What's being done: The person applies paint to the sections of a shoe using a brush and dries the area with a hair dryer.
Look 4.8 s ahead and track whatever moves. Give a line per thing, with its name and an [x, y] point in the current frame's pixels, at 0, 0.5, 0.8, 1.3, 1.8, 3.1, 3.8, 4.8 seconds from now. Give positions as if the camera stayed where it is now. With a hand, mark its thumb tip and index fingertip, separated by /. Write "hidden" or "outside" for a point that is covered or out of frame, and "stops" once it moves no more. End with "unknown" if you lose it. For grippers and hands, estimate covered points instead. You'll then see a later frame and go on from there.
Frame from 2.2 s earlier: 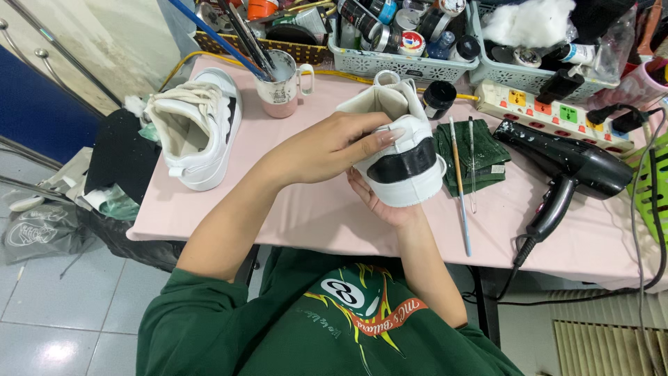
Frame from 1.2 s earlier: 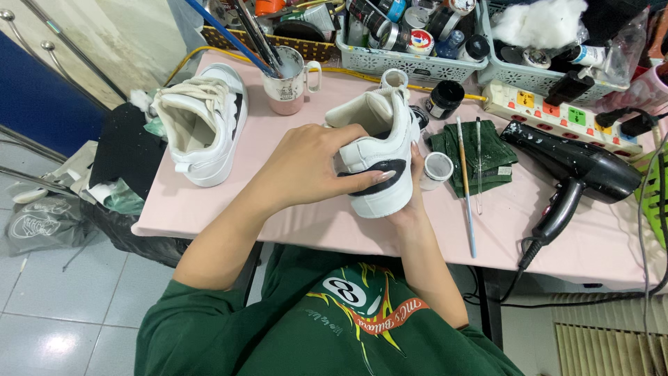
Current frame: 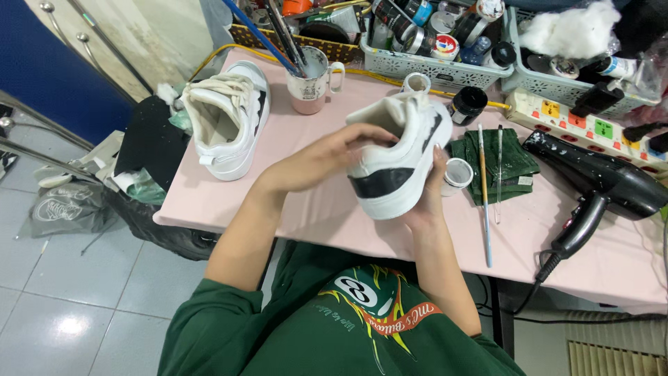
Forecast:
white sneaker with black trim: [399, 153] [402, 147] [404, 146] [401, 146] [408, 166] [379, 170] [400, 154] [413, 156]
left hand: [360, 149]/[389, 139] [367, 139]/[380, 143] [359, 118]/[383, 123] [372, 136]/[382, 152] [400, 111]/[395, 131] [411, 145]/[400, 146] [381, 157]/[359, 158] [355, 210]/[370, 185]
right hand: [441, 147]/[405, 132] [431, 151]/[410, 139] [426, 164]/[419, 145] [508, 176]/[453, 134] [465, 217]/[452, 168] [404, 202]/[413, 174] [374, 205]/[412, 195] [494, 166]/[486, 140]

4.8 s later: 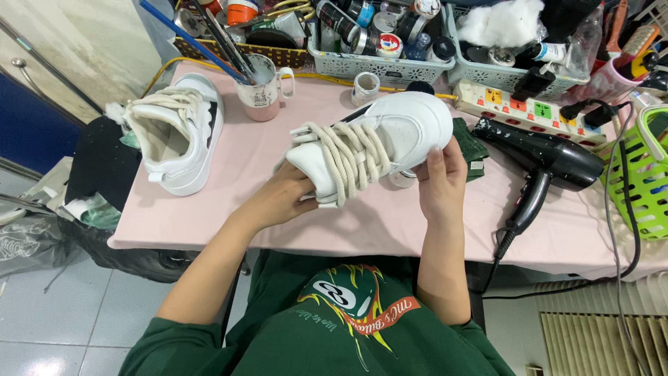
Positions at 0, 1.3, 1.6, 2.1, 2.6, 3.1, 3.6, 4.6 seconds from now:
white sneaker with black trim: [365, 148] [331, 164] [336, 163] [334, 168] [331, 169] [326, 166] [331, 162] [344, 141]
left hand: [318, 208]/[328, 182] [332, 181]/[334, 159] [330, 191]/[333, 174] [327, 185]/[328, 165] [330, 188]/[331, 167] [327, 179]/[327, 157] [326, 155]/[330, 141] [306, 119]/[325, 115]
right hand: [438, 150]/[430, 127] [429, 162]/[398, 148] [432, 167]/[407, 150] [425, 172]/[404, 155] [450, 162]/[399, 150] [408, 169]/[396, 148] [522, 190]/[515, 188] [535, 199]/[542, 199]

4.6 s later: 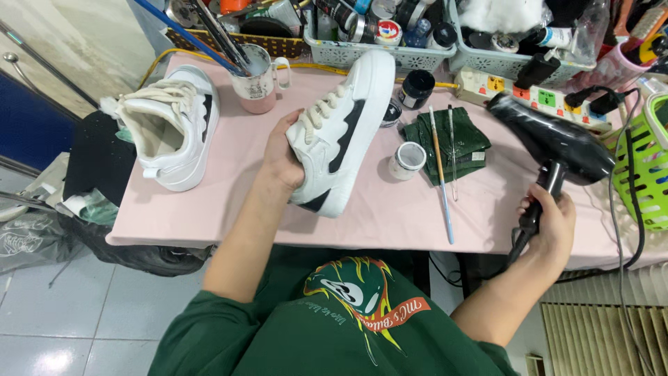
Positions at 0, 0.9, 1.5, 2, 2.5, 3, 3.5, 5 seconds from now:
white sneaker with black trim: [339, 134] [339, 136] [326, 133] [315, 123] [335, 128] [337, 129] [335, 129] [341, 134]
black hair dryer: [557, 146] [514, 132] [524, 172] [486, 246] [505, 246] [498, 226] [525, 191] [549, 110]
left hand: [298, 112]/[319, 107] [300, 127]/[319, 115] [306, 106]/[321, 100] [318, 157]/[309, 150] [356, 150]/[357, 149] [354, 174]/[354, 157] [345, 194]/[348, 162] [363, 150]/[348, 159]
right hand: [536, 187]/[543, 186] [490, 161]/[533, 135] [503, 199]/[550, 167] [504, 212]/[555, 189] [517, 223]/[569, 206] [526, 206]/[579, 189] [517, 197]/[560, 182] [547, 154]/[560, 146]

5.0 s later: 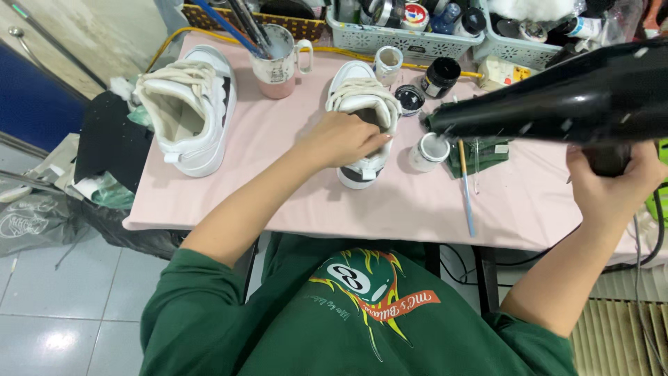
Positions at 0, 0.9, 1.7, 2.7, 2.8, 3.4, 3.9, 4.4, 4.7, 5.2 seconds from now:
white sneaker with black trim: [362, 121] [349, 106] [338, 124] [320, 128] [323, 128] [328, 122] stops
black hair dryer: [584, 104] [577, 134] [575, 140] stops
paintbrush with wood and blue handle: [463, 167] [463, 167] [463, 167] [474, 159] [482, 160] [526, 159] [520, 130] [552, 182] [534, 229] [486, 222]
open jar of white paint: [430, 151] [430, 151] [430, 151] [430, 151] [430, 151] [430, 151] [424, 156] [392, 158] [383, 159] [382, 164]
left hand: [384, 139]/[367, 148] [337, 113]/[343, 99] [349, 105]/[350, 87] [369, 138]/[349, 138] [375, 152]/[357, 149] [396, 148]/[380, 127] [396, 150]/[396, 125] [361, 143]/[393, 129] [354, 152]/[381, 131] [354, 159]/[383, 136]
right hand: [579, 152]/[593, 143] [544, 154]/[569, 139] [420, 154]/[383, 140] [454, 161]/[466, 162] [461, 158]/[474, 157] [487, 170]/[514, 157] [412, 176]/[470, 153] [575, 215]/[548, 179] [508, 227]/[497, 216] [430, 212]/[454, 211]

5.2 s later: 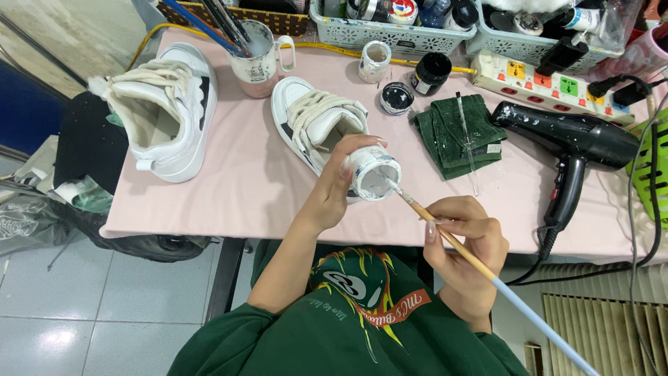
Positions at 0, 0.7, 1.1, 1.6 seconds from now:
paintbrush with wood and blue handle: [480, 266] [479, 265] [523, 226] [487, 267]
right hand: [425, 222]/[449, 221] [420, 215]/[443, 216] [473, 196]/[486, 203] [422, 216]/[444, 222]

